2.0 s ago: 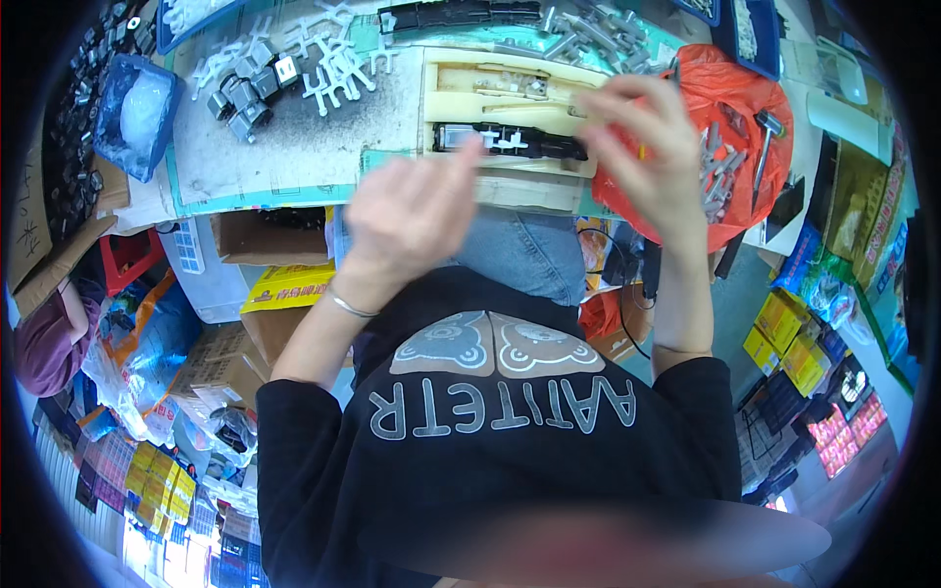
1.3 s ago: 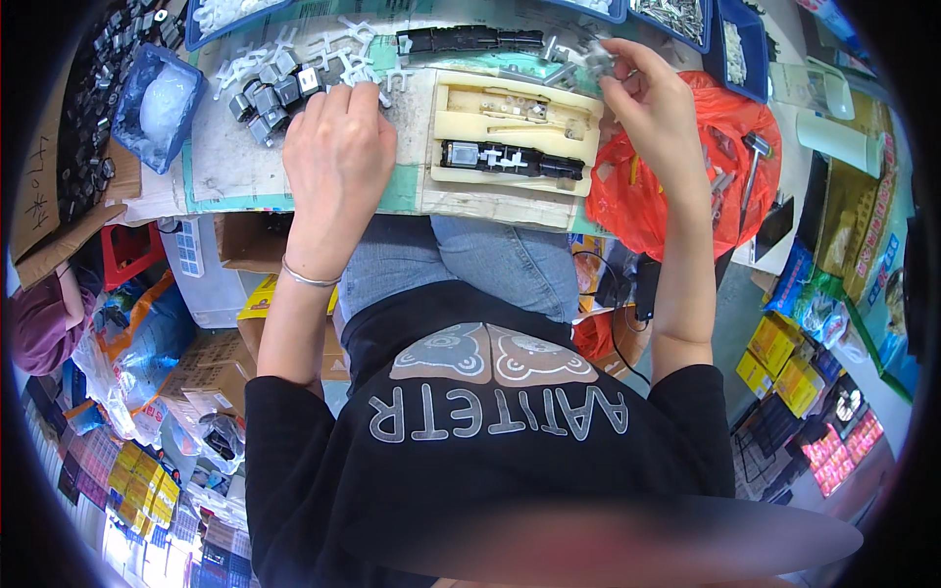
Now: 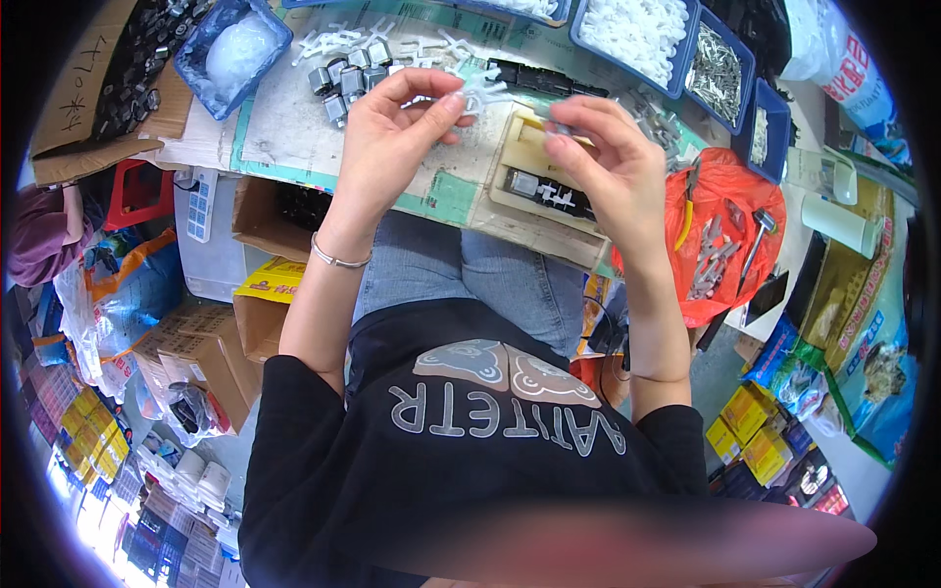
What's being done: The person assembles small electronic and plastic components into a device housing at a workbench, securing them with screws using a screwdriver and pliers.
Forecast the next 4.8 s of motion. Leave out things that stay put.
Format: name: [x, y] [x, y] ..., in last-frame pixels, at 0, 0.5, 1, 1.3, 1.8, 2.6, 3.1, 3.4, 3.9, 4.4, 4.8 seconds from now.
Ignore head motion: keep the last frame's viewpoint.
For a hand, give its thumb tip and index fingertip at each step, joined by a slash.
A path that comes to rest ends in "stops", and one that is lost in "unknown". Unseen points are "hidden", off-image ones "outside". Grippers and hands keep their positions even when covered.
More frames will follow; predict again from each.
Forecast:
gray plastic nozzle piece: [562, 129] [549, 128] [550, 148] [573, 137] [578, 140] [583, 185] [609, 225] [603, 217] stops
white plastic forked lever: [478, 93] [456, 91] [289, 137] hidden hidden [547, 174] [578, 201] stops
black housing cover: [547, 81] [547, 81] [547, 81] [547, 81] [547, 81] [547, 81] hidden hidden hidden [547, 81] [581, 154]
left hand: [455, 98]/[454, 83] [438, 101]/[433, 86] [335, 90]/[336, 67] [234, 62]/[237, 53] [265, 61]/[270, 44] [509, 173]/[518, 149] [540, 216]/[547, 186] [533, 214]/[553, 198] [539, 212]/[558, 197] [509, 85]/[518, 28] [524, 146]/[545, 131]
right hand: [549, 139]/[551, 109] [550, 125]/[546, 118] [548, 167]/[552, 133] [572, 161]/[583, 131] [577, 171]/[591, 133] [568, 217]/[580, 176] [600, 250]/[614, 226] [597, 240]/[610, 216] [603, 235]/[613, 216] [638, 218]/[652, 201] [638, 190]/[660, 166]

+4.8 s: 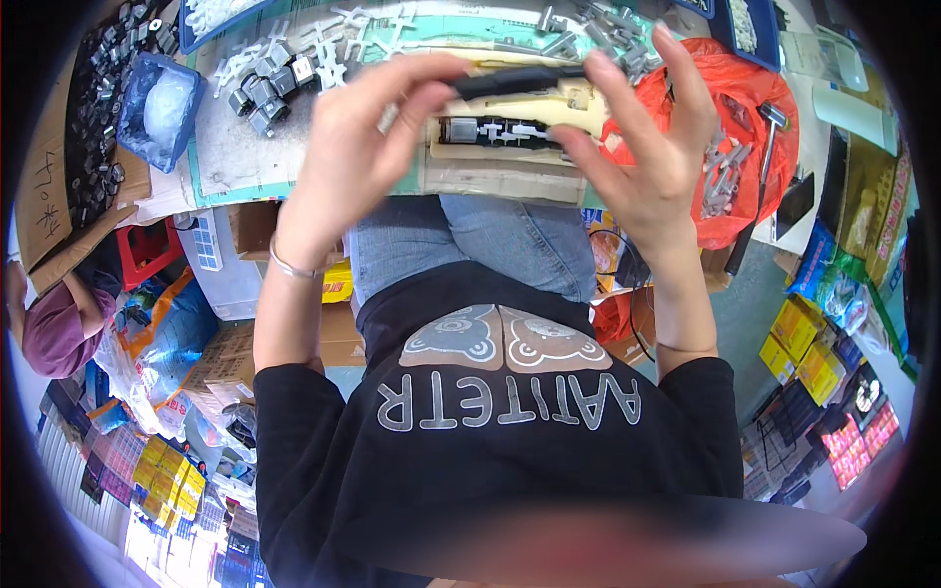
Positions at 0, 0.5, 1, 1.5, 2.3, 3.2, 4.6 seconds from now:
black housing cover: [515, 79] [539, 207] [531, 132] [526, 134] [532, 132] [532, 127] [517, 118]
small mallet hammer: [769, 147] [769, 147] [772, 134] [781, 133] [635, 153] [644, 158] [562, 117]
left hand: [440, 91]/[458, 67] [506, 234]/[532, 198] [503, 152]/[517, 125] [510, 158]/[514, 132] [508, 145]/[507, 132] [506, 147]/[507, 121] [518, 203]/[528, 170]
right hand: [596, 101]/[608, 65] [544, 241]/[552, 192] [762, 128]/[770, 126] [772, 126]/[789, 121] [624, 154]/[619, 137] [622, 168]/[619, 136] [557, 129]/[558, 100]

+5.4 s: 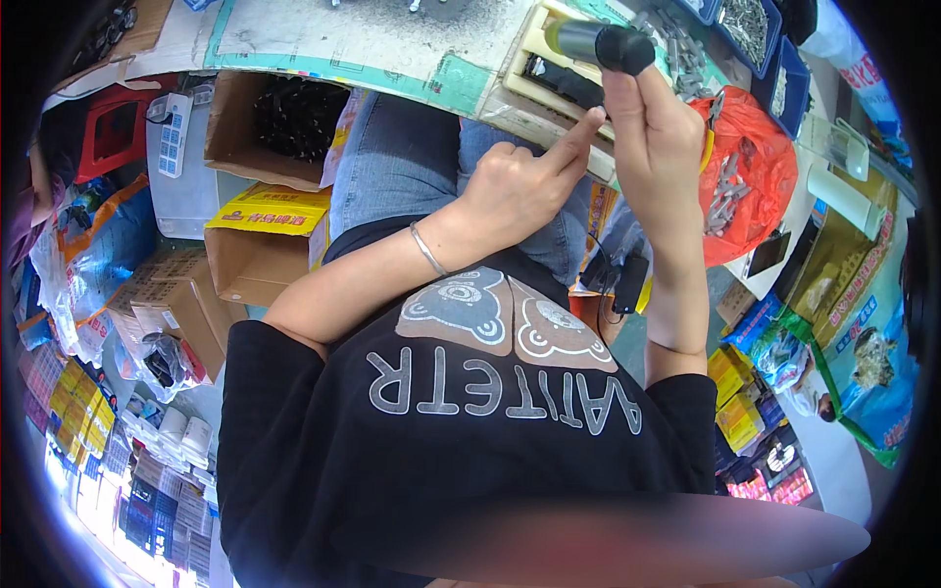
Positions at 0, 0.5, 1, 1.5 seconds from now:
black housing cover: [579, 88] [583, 97] [583, 93] [611, 86]
black housing base with mechanism: [576, 97] [576, 97] [576, 97] [609, 95]
small mallet hammer: [612, 62] [771, 156] [762, 189] [762, 189]
left hand: [556, 176]/[568, 150] [561, 165]/[584, 147] [576, 139]/[599, 126] [602, 117]/[605, 82]
right hand: [596, 74]/[593, 49] [761, 167]/[772, 162] [698, 168]/[710, 163] [699, 156]/[698, 171]

